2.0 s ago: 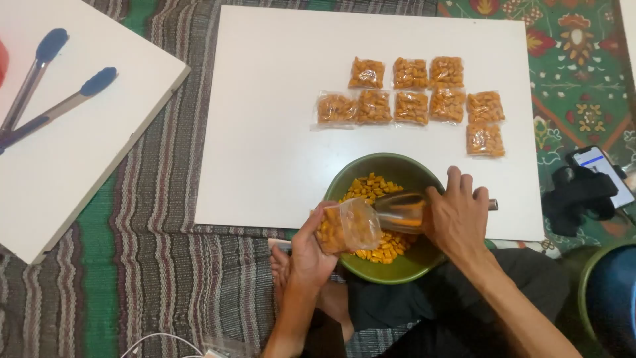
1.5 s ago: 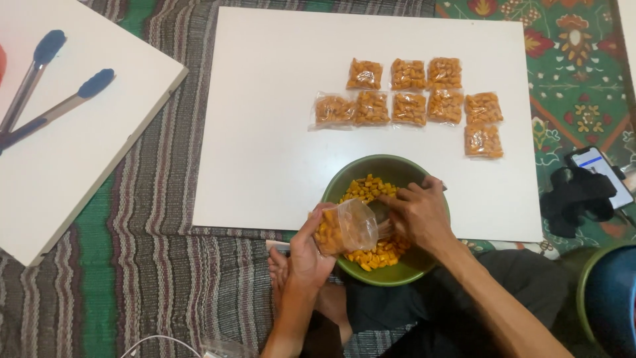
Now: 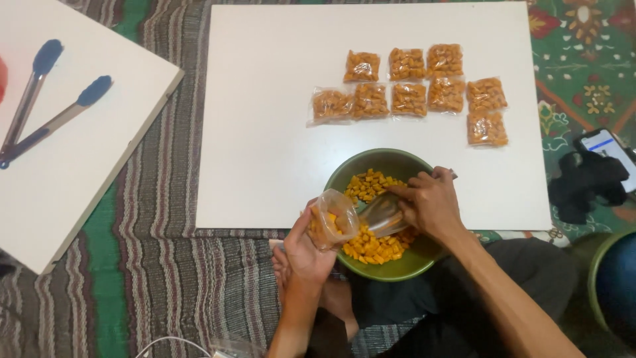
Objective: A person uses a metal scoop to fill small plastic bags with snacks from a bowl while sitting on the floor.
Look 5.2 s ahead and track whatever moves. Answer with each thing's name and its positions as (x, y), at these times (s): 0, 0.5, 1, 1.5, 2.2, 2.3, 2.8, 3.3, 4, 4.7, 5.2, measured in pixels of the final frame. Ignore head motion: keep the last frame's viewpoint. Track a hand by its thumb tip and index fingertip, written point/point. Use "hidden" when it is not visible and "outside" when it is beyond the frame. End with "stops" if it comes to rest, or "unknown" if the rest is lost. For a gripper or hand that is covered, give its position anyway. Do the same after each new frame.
metal scoop: (390, 213) (428, 210) (414, 209) (434, 196) (366, 204) (366, 205) (398, 205) (364, 214) (423, 194) (383, 209) (403, 196)
clear plastic bag of yellow snacks: (332, 221) (336, 219) (353, 228) (356, 217) (321, 226) (325, 226) (330, 225) (324, 225) (336, 225) (346, 225) (337, 222)
left hand: (304, 207)/(316, 197) (311, 211)/(323, 198) (332, 218)/(344, 202) (343, 233)/(351, 201) (306, 227)/(317, 199) (311, 228)/(319, 198) (323, 233)/(323, 197) (305, 223)/(316, 214) (331, 235)/(326, 202) (337, 236)/(338, 198) (322, 231)/(329, 195)
right hand: (398, 202)/(392, 192) (452, 194)/(440, 182) (467, 151)/(456, 156) (487, 175)/(482, 152) (393, 199)/(379, 187) (393, 200)/(379, 188) (435, 195)/(420, 172) (386, 204)/(375, 191) (480, 175)/(458, 151) (471, 198)/(435, 175) (457, 177)/(443, 149)

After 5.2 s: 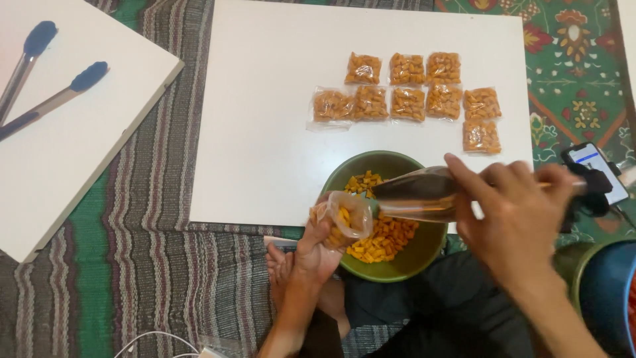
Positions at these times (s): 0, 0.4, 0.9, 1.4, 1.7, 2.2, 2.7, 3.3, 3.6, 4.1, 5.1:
metal scoop: (425, 195) (375, 221) stops
clear plastic bag of yellow snacks: (342, 219) (346, 212) (353, 221) (356, 218) (345, 204) (343, 195) (360, 193) (373, 194) (386, 197) (388, 190) (372, 187)
left hand: (327, 227)/(334, 191) (331, 215)/(329, 194) (338, 218)/(336, 200) (339, 222)/(338, 203) (321, 213)/(321, 193) (313, 201)/(316, 176) (362, 206)/(356, 193) (341, 199)/(317, 159) (402, 224)/(403, 169) (389, 213)/(382, 172) (356, 178)/(358, 174)
right hand: (467, 180)/(456, 152) (349, 263)/(366, 189) (383, 217)/(407, 158) (378, 233)/(396, 155) (422, 210)/(454, 141) (347, 235)/(364, 193) (372, 214)/(373, 206) (371, 231)/(381, 201) (395, 239)/(397, 199) (389, 217)/(416, 174) (376, 218)/(383, 183)

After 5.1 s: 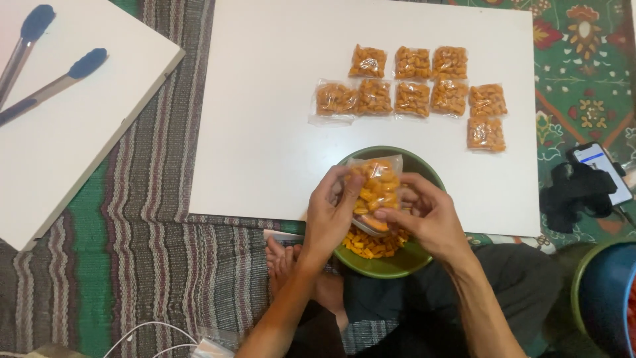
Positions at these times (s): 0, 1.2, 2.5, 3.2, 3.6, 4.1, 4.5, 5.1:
clear plastic bag of yellow snacks: (376, 186) (411, 160) (449, 130) stops
folded bundle of empty plastic bags: (317, 212) (317, 212) (317, 212) (289, 202) (304, 235) (289, 231) (318, 195) hidden
empty clear plastic bag: hidden hidden hidden hidden hidden (352, 228) (429, 246) (407, 283)
left hand: (359, 177)/(361, 172) (392, 197)/(371, 155) (279, 218)/(274, 203) (301, 203)/(296, 196) (317, 236)/(324, 228) (293, 222)/(305, 224) (319, 206)/(315, 197) (362, 270)/(352, 182)
right hand: (379, 217)/(386, 182) (421, 174)/(431, 158) (475, 193)/(483, 171) (499, 263)/(509, 246) (314, 268)/(327, 235) (382, 237)/(382, 231) (467, 217)/(449, 237) (396, 253)/(393, 257)

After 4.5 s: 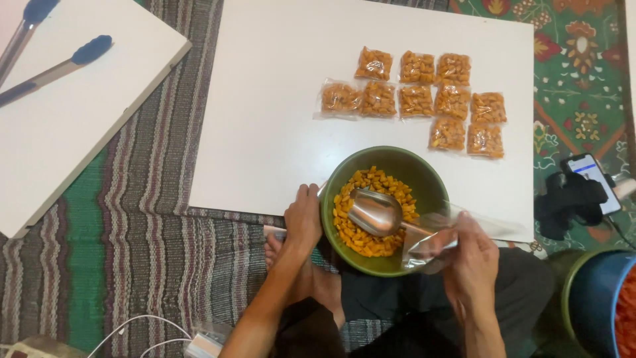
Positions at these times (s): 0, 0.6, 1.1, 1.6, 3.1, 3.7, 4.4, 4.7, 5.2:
empty clear plastic bag: (429, 244) (408, 279) (392, 216) (374, 201) (377, 206) (396, 197) (384, 206) (401, 220) (404, 218)
left hand: (319, 204)/(315, 194) (366, 263)/(357, 178) (338, 212)/(344, 208) (360, 213)/(348, 215) (379, 219)/(361, 217) (376, 215)/(375, 212) (374, 209)/(375, 182) (295, 168)/(305, 140) (267, 162)/(280, 133)
right hand: (466, 216)/(448, 236) (398, 249)/(395, 252) (443, 230)/(444, 196) (389, 219)/(403, 214) (384, 225)/(397, 203) (387, 217)/(393, 214) (405, 213)/(397, 187) (410, 207)/(397, 204) (407, 214)/(400, 199)

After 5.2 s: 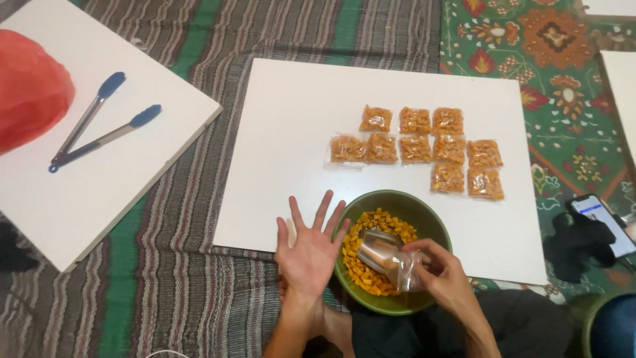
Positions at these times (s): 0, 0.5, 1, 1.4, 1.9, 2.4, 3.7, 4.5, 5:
empty clear plastic bag: (407, 270) (392, 265) (386, 254) (387, 251) (383, 254) (376, 256) (395, 262) (398, 262) (394, 259)
left hand: (279, 219)/(291, 194) (388, 263)/(382, 256) (374, 260)/(369, 234) (371, 248)/(373, 241) (379, 245)/(382, 224) (366, 246)/(364, 239) (303, 293)/(299, 283) (304, 283)/(304, 281) (361, 265)/(362, 242)
right hand: (410, 266)/(403, 251) (392, 265)/(399, 253) (399, 259)/(395, 248) (403, 251)/(399, 236) (402, 259)/(387, 251) (404, 269)/(396, 251) (403, 272)/(390, 246) (405, 273)/(395, 251) (413, 275)/(398, 244)

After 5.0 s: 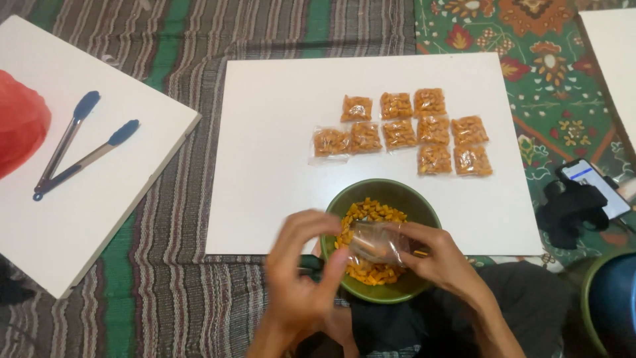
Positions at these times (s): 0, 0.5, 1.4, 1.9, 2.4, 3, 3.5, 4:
empty clear plastic bag: (381, 244) (371, 250) (371, 254) (371, 247) (365, 247) (370, 251) stops
left hand: (344, 253)/(342, 230) (366, 242)/(364, 235) (362, 263)/(364, 235) (368, 248)/(366, 241) (365, 245)/(364, 239) (375, 262)/(370, 239) (354, 239)/(361, 237) (359, 243)/(367, 242)
right hand: (401, 257)/(383, 228) (389, 261)/(375, 237) (398, 258)/(387, 225) (384, 270)/(393, 241) (391, 256)/(392, 234) (390, 246)/(383, 242) (389, 263)/(386, 249) (398, 263)/(399, 261)

